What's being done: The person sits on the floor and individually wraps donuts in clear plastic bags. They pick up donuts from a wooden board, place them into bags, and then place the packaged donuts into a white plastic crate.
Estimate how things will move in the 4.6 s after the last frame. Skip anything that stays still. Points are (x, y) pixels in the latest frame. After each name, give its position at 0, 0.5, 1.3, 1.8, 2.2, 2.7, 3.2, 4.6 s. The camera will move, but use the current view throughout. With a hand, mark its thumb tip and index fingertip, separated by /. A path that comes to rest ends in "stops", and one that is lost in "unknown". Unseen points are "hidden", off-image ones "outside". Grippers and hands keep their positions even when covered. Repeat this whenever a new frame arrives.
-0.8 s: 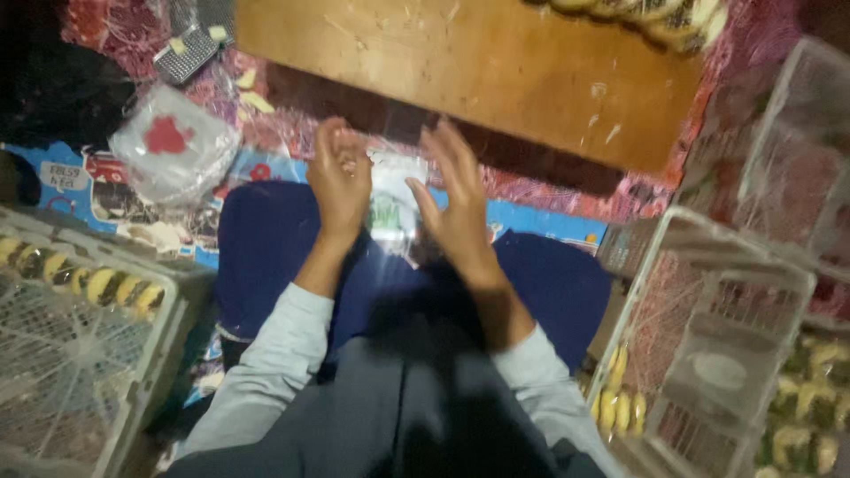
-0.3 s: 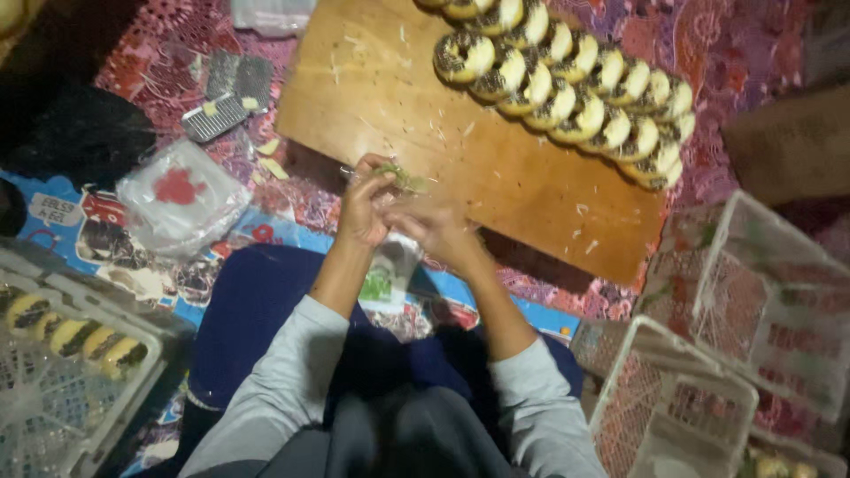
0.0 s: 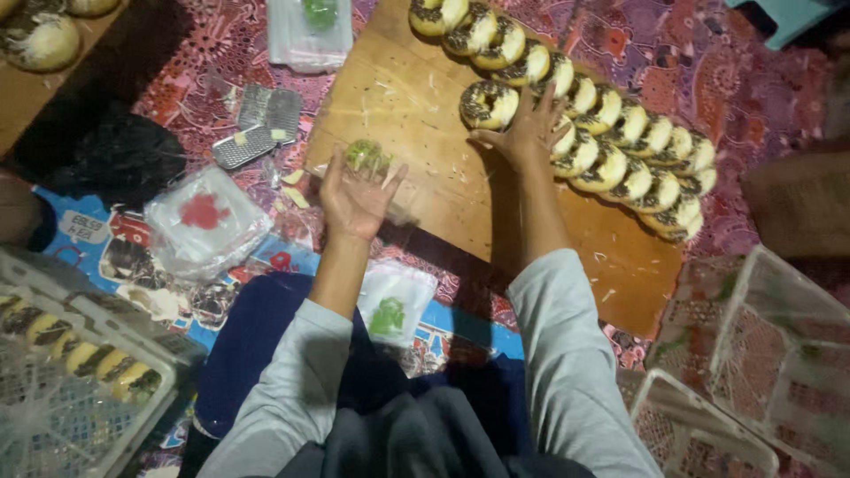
chocolate sprinkle and cheese donut: (489, 106) (402, 195) (408, 302) (408, 368) (370, 356) (380, 379) (422, 280) (281, 435)
clear plastic bag with green logo: (367, 170) (354, 169) (320, 209) (340, 211) (372, 236) (369, 227) (416, 258) (287, 417)
left hand: (338, 152)/(360, 147) (315, 167)/(343, 144) (275, 195)/(299, 172) (324, 196)/(335, 182) (348, 212)/(350, 204) (345, 214)/(351, 203) (405, 248)/(405, 223) (256, 401)/(268, 385)
right hand: (480, 135)/(528, 87) (400, 233)/(432, 185) (413, 318)/(450, 269) (419, 382)/(433, 321) (386, 376)/(390, 308) (399, 406)/(413, 343) (418, 302)/(456, 262) (379, 329)/(375, 312)

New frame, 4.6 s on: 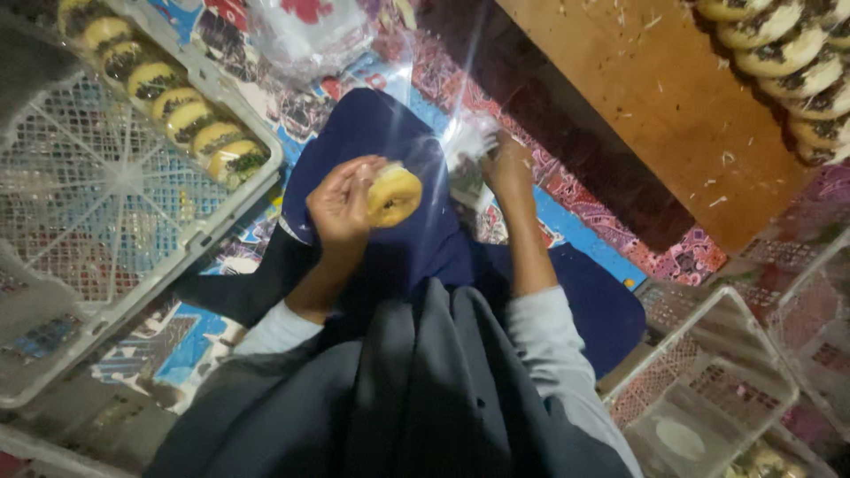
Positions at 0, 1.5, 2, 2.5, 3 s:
chocolate sprinkle and cheese donut: (390, 195) (525, 169) (538, 190) stops
clear plastic bag with green logo: (390, 190) (525, 168) (537, 190) stops
clear plastic bag with green logo: (467, 170) (481, 149) (500, 150) (556, 77) outside
left hand: (367, 164)/(377, 156) (494, 105)/(499, 90) (511, 100)/(506, 53) (540, 94)/(542, 53) outside
right hand: (471, 156)/(471, 138) (546, 164)/(554, 157) (529, 114)/(531, 106) (551, 92)/(571, 55) outside

